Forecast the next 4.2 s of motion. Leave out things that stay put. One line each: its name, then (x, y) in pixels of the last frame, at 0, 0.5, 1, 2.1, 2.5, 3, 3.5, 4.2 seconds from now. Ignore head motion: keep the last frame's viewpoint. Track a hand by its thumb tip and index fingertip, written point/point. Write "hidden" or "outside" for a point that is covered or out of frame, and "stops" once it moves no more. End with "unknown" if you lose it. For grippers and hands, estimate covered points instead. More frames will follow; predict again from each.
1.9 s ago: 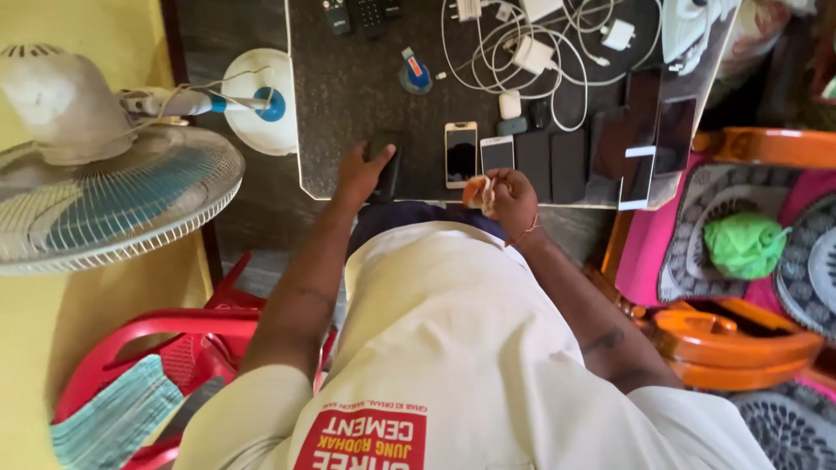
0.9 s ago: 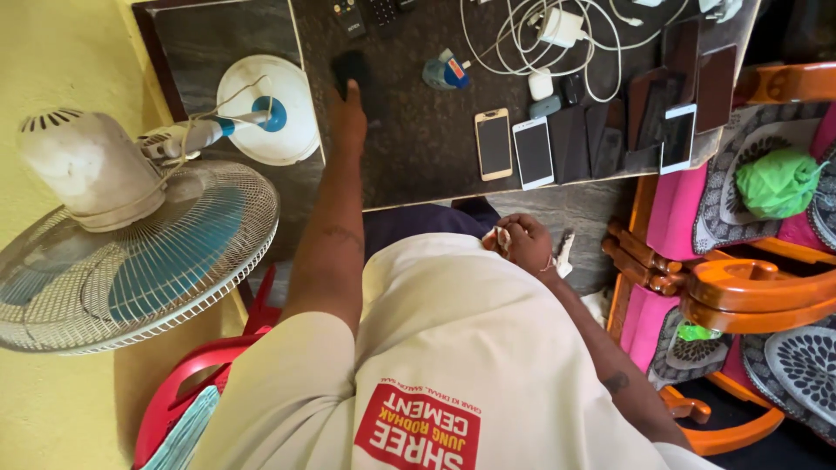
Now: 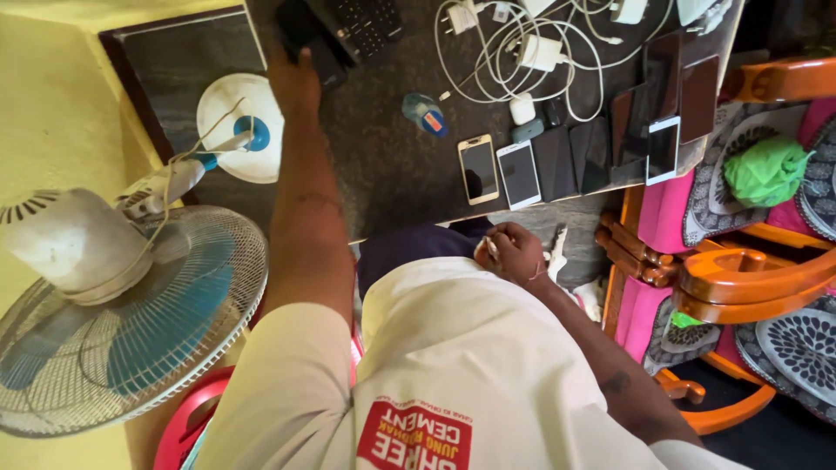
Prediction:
black rectangular power bank: (308, 39) (330, 61) stops
orange and white striped cloth: (486, 249) (468, 205) (436, 223) (464, 153) hidden hidden hidden (505, 219)
pale yellow cardboard box: hidden hidden outside (598, 36) (476, 238) (474, 287) (498, 311) (507, 321)
left hand: (307, 49)/(280, 39) (329, 119)/(332, 130) (441, 213)/(436, 195) (459, 167)/(439, 148) (466, 234)/(422, 177) (483, 290)/(453, 245) (487, 293)/(486, 273) (505, 308)/(481, 267)
right hand: (498, 234)/(488, 236) (484, 187)/(476, 185) (527, 49)/(531, 25) (552, 88)/(631, 1) (485, 258)/(503, 176) (490, 270)/(478, 209) (508, 282)/(484, 241) (526, 325)/(506, 261)

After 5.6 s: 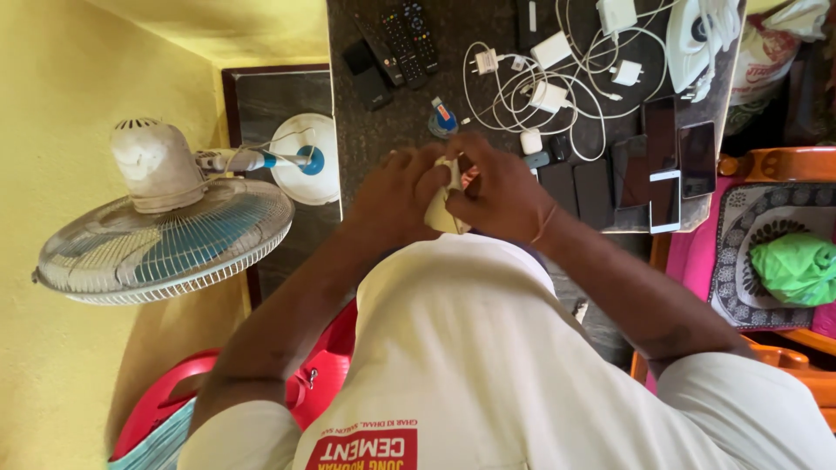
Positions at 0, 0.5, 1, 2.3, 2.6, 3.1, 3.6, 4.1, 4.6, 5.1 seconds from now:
pale yellow cardboard box: (443, 198) (450, 190) (433, 158) (465, 150) (449, 152) (441, 165) (438, 178) (464, 178) (446, 172) (385, 170)
small white packet: hidden hidden hidden hidden (485, 138) (497, 148) (520, 134) stops
small black device with white logo: hidden (448, 195) (431, 163) hidden (481, 137) (470, 148) (463, 162) (474, 167) (476, 160) (477, 157)
left hand: (439, 226)/(444, 175) (447, 229)/(438, 159) (448, 202)/(410, 120) (434, 158)/(485, 90) (418, 173)/(460, 107) (421, 202)/(447, 127) (420, 214)/(441, 141) (435, 197)/(471, 144) (419, 198)/(456, 135) (387, 195)/(368, 138)
right hand: (454, 191)/(453, 150) (466, 185)/(464, 153) (477, 196)/(464, 191) (475, 137)/(469, 134) (495, 133)/(488, 128) (503, 143)/(497, 135) (511, 163)/(510, 153) (475, 173)/(466, 161) (489, 164)/(475, 160) (489, 167)/(487, 156)

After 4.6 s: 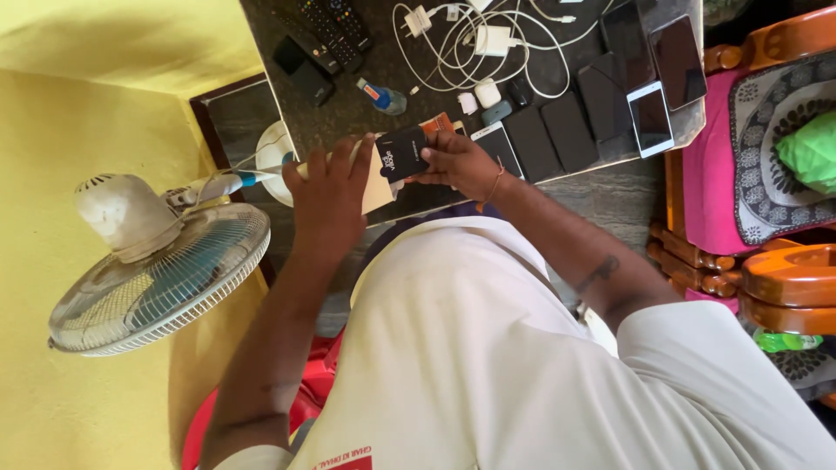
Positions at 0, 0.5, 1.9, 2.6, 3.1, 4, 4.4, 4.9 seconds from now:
pale yellow cardboard box: (368, 176) (323, 185) (353, 169) (346, 154) (319, 167) (366, 146) stops
small black device with white logo: (404, 153) (426, 141) (405, 147) stops
short black USB cable: hidden hidden hidden (384, 162) (407, 151) (426, 163) (441, 167) (414, 215)
left hand: (354, 207)/(367, 136) (331, 206)/(288, 158) (356, 192)/(329, 147) (366, 172)/(296, 127) (354, 215)/(252, 134) (389, 161)/(334, 131) (392, 138)/(376, 132) (404, 200)/(419, 203)
right hand: (426, 151)/(414, 148) (442, 145)/(439, 134) (384, 194)/(370, 184) (408, 165)/(409, 157) (431, 141)/(428, 138) (442, 167)/(443, 142) (458, 170)/(458, 153) (434, 179)/(423, 164)

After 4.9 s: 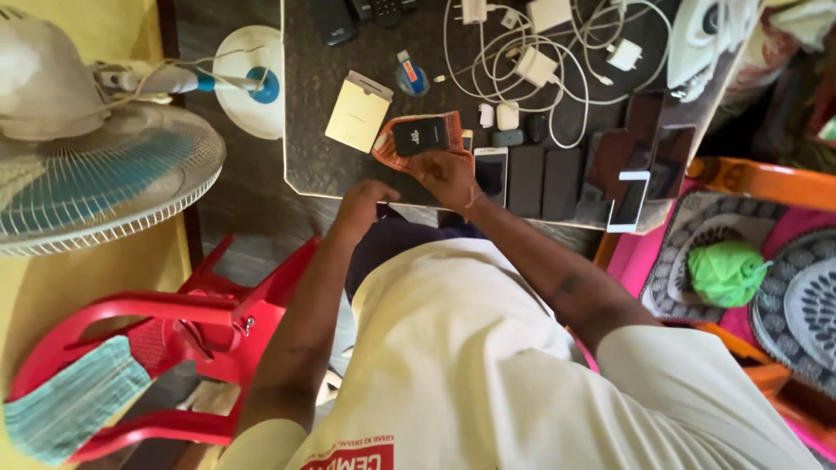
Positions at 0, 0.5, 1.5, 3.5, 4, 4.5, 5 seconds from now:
orange and white striped cloth: (405, 146) (405, 146) (405, 146) hidden (343, 164) (397, 199) (415, 140)
pale yellow cardboard box: (358, 111) (358, 111) (358, 111) (296, 62) (285, 50) (343, 78) (321, 88)
small black device with white logo: (421, 136) (414, 128) (342, 143) (344, 160) stops
short black USB cable: (384, 205) (370, 196) (316, 155) hidden hidden hidden (298, 130)
left hand: (380, 186)/(393, 194) (366, 184)/(373, 180) (315, 167)/(325, 145) (300, 122)/(246, 41) (304, 109)/(233, 38) (345, 121)/(311, 59) (291, 112)/(294, 80)
right hand: (419, 178)/(414, 157) (425, 155)/(421, 116) (361, 171)/(365, 130) (357, 212)/(363, 195) (380, 169)/(393, 168) (424, 191)/(418, 193) (454, 139)/(430, 121)

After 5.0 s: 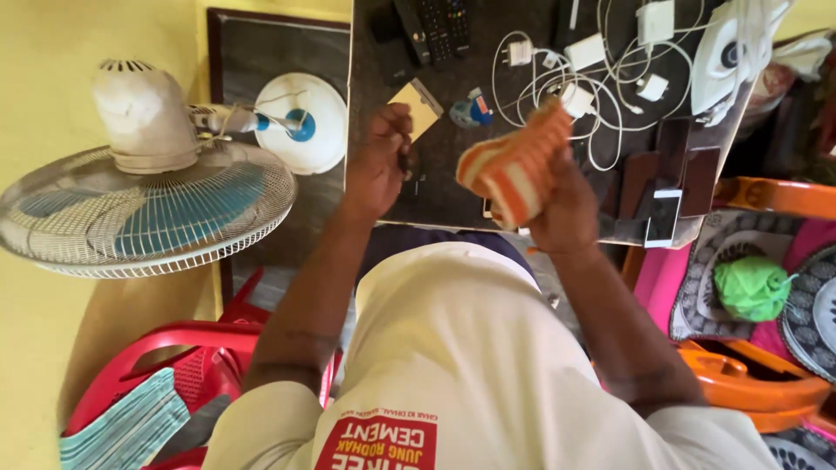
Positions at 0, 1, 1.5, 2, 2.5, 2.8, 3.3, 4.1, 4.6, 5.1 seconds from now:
orange and white striped cloth: (517, 163) (536, 187) (547, 213) (578, 149) (608, 119) (685, 110) (662, 139) (537, 200) (546, 163) (561, 200)
short black USB cable: (406, 159) (518, 177) (533, 160) (567, 163) (607, 167) (638, 168) (464, 181) (536, 183) (540, 175) (543, 167)
left hand: (404, 143)/(405, 117) (507, 188)/(520, 167) (513, 173)/(529, 148) (536, 146)/(550, 124) (564, 213)/(580, 193) (526, 229)/(533, 217) (481, 181)/(480, 153) (524, 176)/(535, 153) (531, 180)/(543, 168) (479, 147)/(504, 140)
right hand: (554, 161)/(527, 147) (554, 178)/(539, 165) (557, 205)/(538, 189) (616, 170)/(589, 139) (680, 116)/(642, 106) (800, 98)/(746, 72) (724, 146)/(693, 118) (572, 183)/(546, 166) (550, 212)/(558, 158) (577, 197)/(558, 195)

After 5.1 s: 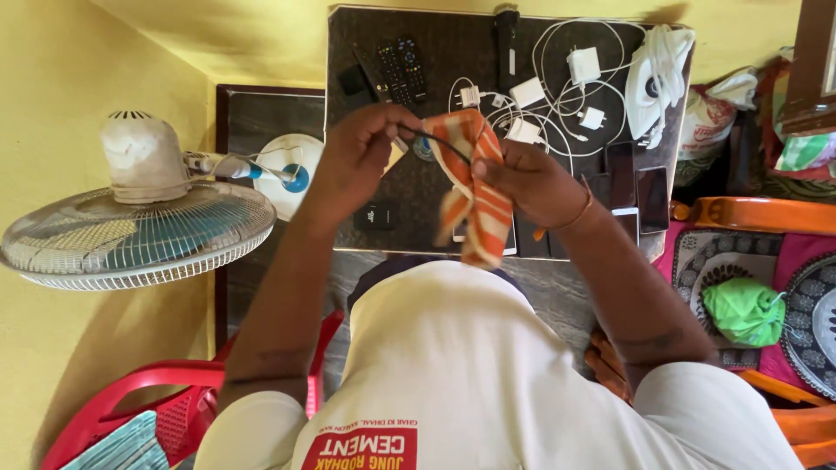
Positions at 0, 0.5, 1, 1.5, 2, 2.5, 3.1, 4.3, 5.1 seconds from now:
orange and white striped cloth: (475, 180) (477, 154) (483, 171) (517, 130) (456, 160) (508, 140) (457, 158) (465, 218) (494, 225)
short black USB cable: (444, 144) (462, 141) (455, 157) hidden hidden hidden hidden (378, 149) (378, 149)
left hand: (387, 129)/(404, 120) (429, 161)/(442, 116) (462, 177)/(459, 150) (442, 150)/(452, 138) (447, 161)/(450, 145) (410, 132)/(429, 150) (329, 84)/(340, 68) (386, 216)/(380, 190) (389, 222)/(382, 190)
right hand: (478, 169)/(467, 172) (477, 168)/(469, 143) (502, 125)/(479, 126) (602, 88)/(566, 68) (459, 164)/(454, 143) (520, 119)/(492, 79) (463, 163)/(458, 148) (478, 230)/(472, 208) (506, 203)/(501, 211)

